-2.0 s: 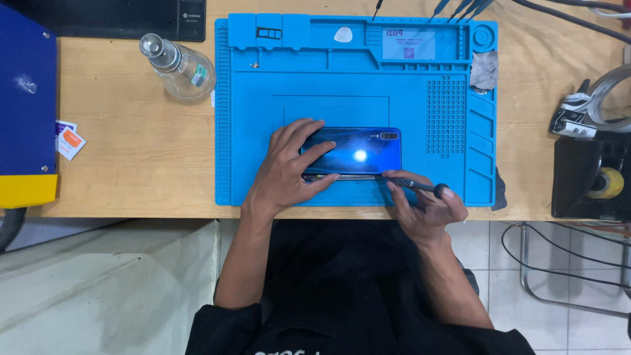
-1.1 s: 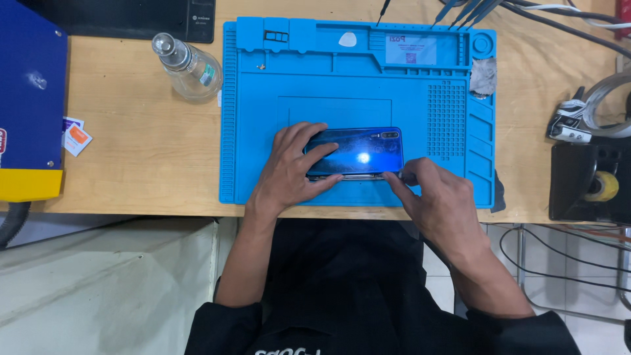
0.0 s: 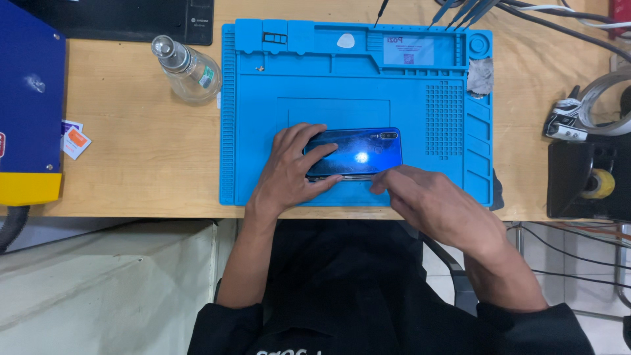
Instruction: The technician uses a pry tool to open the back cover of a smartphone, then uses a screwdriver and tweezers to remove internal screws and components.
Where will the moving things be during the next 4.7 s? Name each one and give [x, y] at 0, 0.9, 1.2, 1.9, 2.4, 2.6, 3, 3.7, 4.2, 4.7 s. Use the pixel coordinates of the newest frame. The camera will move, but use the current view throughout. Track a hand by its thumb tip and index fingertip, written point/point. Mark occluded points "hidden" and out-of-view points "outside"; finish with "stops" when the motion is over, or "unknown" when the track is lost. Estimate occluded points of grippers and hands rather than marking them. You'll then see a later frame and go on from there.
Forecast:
silver screwdriver with black cap: hidden hidden hidden hidden hidden hidden hidden hidden [423, 180] [503, 168]
right hand: [388, 202]/[380, 198] [394, 187]/[399, 181] [388, 189]/[400, 182] [389, 193]/[394, 193] [392, 186]/[397, 177] [395, 182]/[396, 176] [391, 189]/[390, 186] [395, 192]/[388, 189] [405, 191]/[405, 181] [491, 167]/[519, 180]

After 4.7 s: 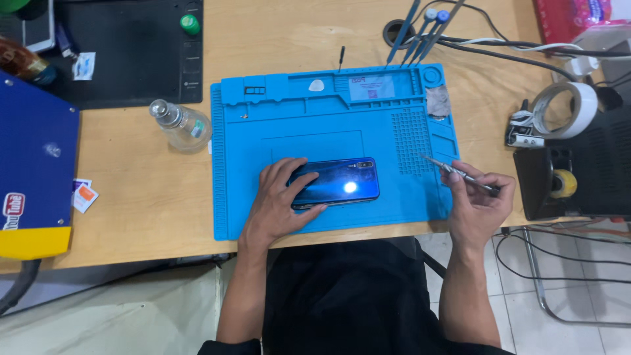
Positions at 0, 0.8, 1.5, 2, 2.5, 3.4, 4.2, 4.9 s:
blue phone back cover: [333, 180] [312, 177] [312, 177] [353, 179] [344, 175] [336, 180] stops
smartphone body with battery: [337, 202] hidden hidden [337, 202] [354, 197] [342, 202] stops
silver screwdriver with black cap: [462, 176] [453, 159] [449, 159] [460, 182] [428, 148] [404, 149] [420, 39] [410, 34]
left hand: [326, 213]/[320, 182] [407, 156]/[438, 115] [398, 153]/[429, 135] [380, 203]/[389, 148] [347, 203]/[350, 178] [339, 211]/[332, 177] stops
right hand: [455, 177]/[482, 185] [454, 169]/[459, 199] [452, 174]/[457, 196] [459, 185]/[508, 174] [420, 170]/[435, 148] [386, 71]/[400, 51] [413, 44]/[422, 40] [403, 45]/[412, 48]

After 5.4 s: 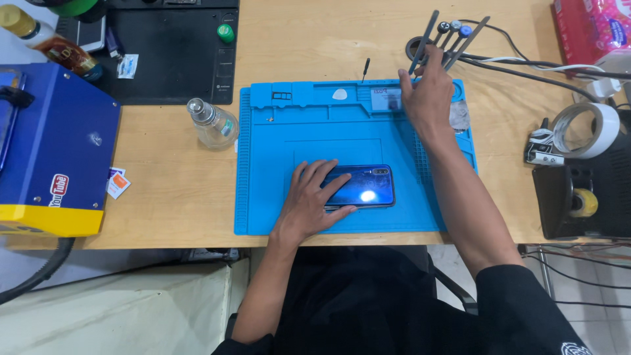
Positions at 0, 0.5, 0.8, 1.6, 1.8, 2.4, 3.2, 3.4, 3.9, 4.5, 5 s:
long metal tweezers: [424, 42] [446, 63] [435, 130] [415, 244] [414, 243] [415, 238] [414, 238] [414, 238] [422, 247] [470, 182] [467, 180]
tiny metal bracket: hidden hidden hidden hidden hidden hidden hidden hidden [381, 213] [443, 147] [439, 146]
right hand: [403, 75]/[425, 55] [423, 75]/[429, 73] [415, 121]/[428, 117] [396, 235]/[397, 230] [395, 233]/[396, 228] [395, 230]/[396, 224] [393, 229]/[395, 225] [395, 229]/[396, 224] [402, 240]/[405, 238] [453, 170]/[454, 166] [454, 170]/[453, 166]

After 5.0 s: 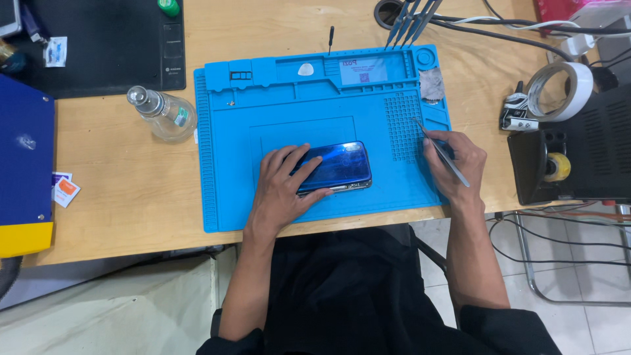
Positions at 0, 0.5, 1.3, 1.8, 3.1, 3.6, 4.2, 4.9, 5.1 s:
smartphone body with battery: [336, 189] [336, 189] [339, 186] [342, 181] [335, 181] [335, 183] [335, 182] [334, 181] [320, 172]
long metal tweezers: [443, 155] [445, 158] [448, 153] [448, 147] [402, 213] [395, 220] [385, 224] [396, 217] [396, 208]
left hand: [332, 196]/[323, 167] [332, 196]/[323, 167] [334, 196]/[324, 165] [334, 192]/[324, 162] [334, 191]/[318, 164] [334, 193]/[317, 164] [333, 191]/[317, 165] [333, 191]/[321, 164] [328, 179]/[324, 156]
right hand: [430, 144]/[429, 139] [431, 148]/[432, 143] [439, 141]/[428, 132] [437, 138]/[429, 132] [375, 206]/[369, 198] [370, 210]/[368, 209] [366, 209]/[366, 210] [373, 206]/[372, 199] [375, 198]/[375, 190]

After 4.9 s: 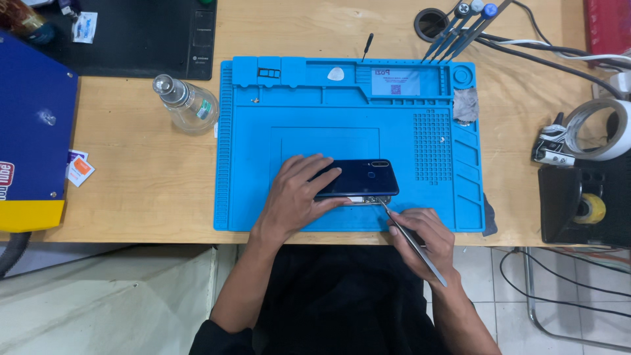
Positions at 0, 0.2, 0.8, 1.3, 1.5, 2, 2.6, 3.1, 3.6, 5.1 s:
blue phone back cover: [352, 178] [354, 171] [339, 141] [284, 125] [258, 137] [184, 187] stops
smartphone body with battery: [354, 199] [340, 188] [340, 188] [340, 188] [340, 188] [340, 188] [340, 188] [341, 186] [341, 186] [350, 185]
long metal tweezers: [414, 245] [415, 235] [420, 229] [418, 230] [417, 229] [394, 226] [410, 229] [406, 237] [407, 236] [403, 243]
left hand: [350, 208]/[341, 178] [347, 195]/[346, 170] [323, 150]/[331, 138] [264, 141]/[260, 130] [238, 155]/[232, 145] [168, 203]/[155, 194] [196, 200]/[174, 190] [327, 215]/[317, 177] [328, 214]/[316, 178] [347, 226]/[323, 187]
right hand: [390, 229]/[390, 221] [394, 221]/[395, 213] [403, 217]/[404, 208] [402, 216]/[403, 209] [400, 217]/[401, 208] [377, 214]/[379, 205] [383, 218]/[387, 212] [376, 231]/[381, 227] [377, 229]/[380, 226] [382, 224]/[383, 222]

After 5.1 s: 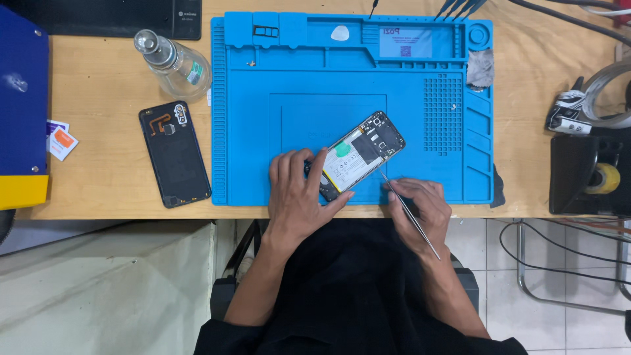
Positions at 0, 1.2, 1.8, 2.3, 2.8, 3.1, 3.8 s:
long metal tweezers: [410, 215] [424, 222] [421, 213] [424, 216] [427, 219] [426, 217] [545, 69]
left hand: [352, 197]/[327, 157] [338, 194]/[324, 154] [367, 177]/[364, 180] [367, 177]/[361, 176] [366, 177]/[358, 178] [357, 181]/[350, 185] [342, 196]/[326, 164]
right hand: [389, 196]/[390, 193] [398, 204]/[401, 198] [402, 198]/[406, 192] [401, 199]/[405, 191] [403, 199]/[405, 193] [403, 200]/[406, 192] [475, 70]/[474, 75]

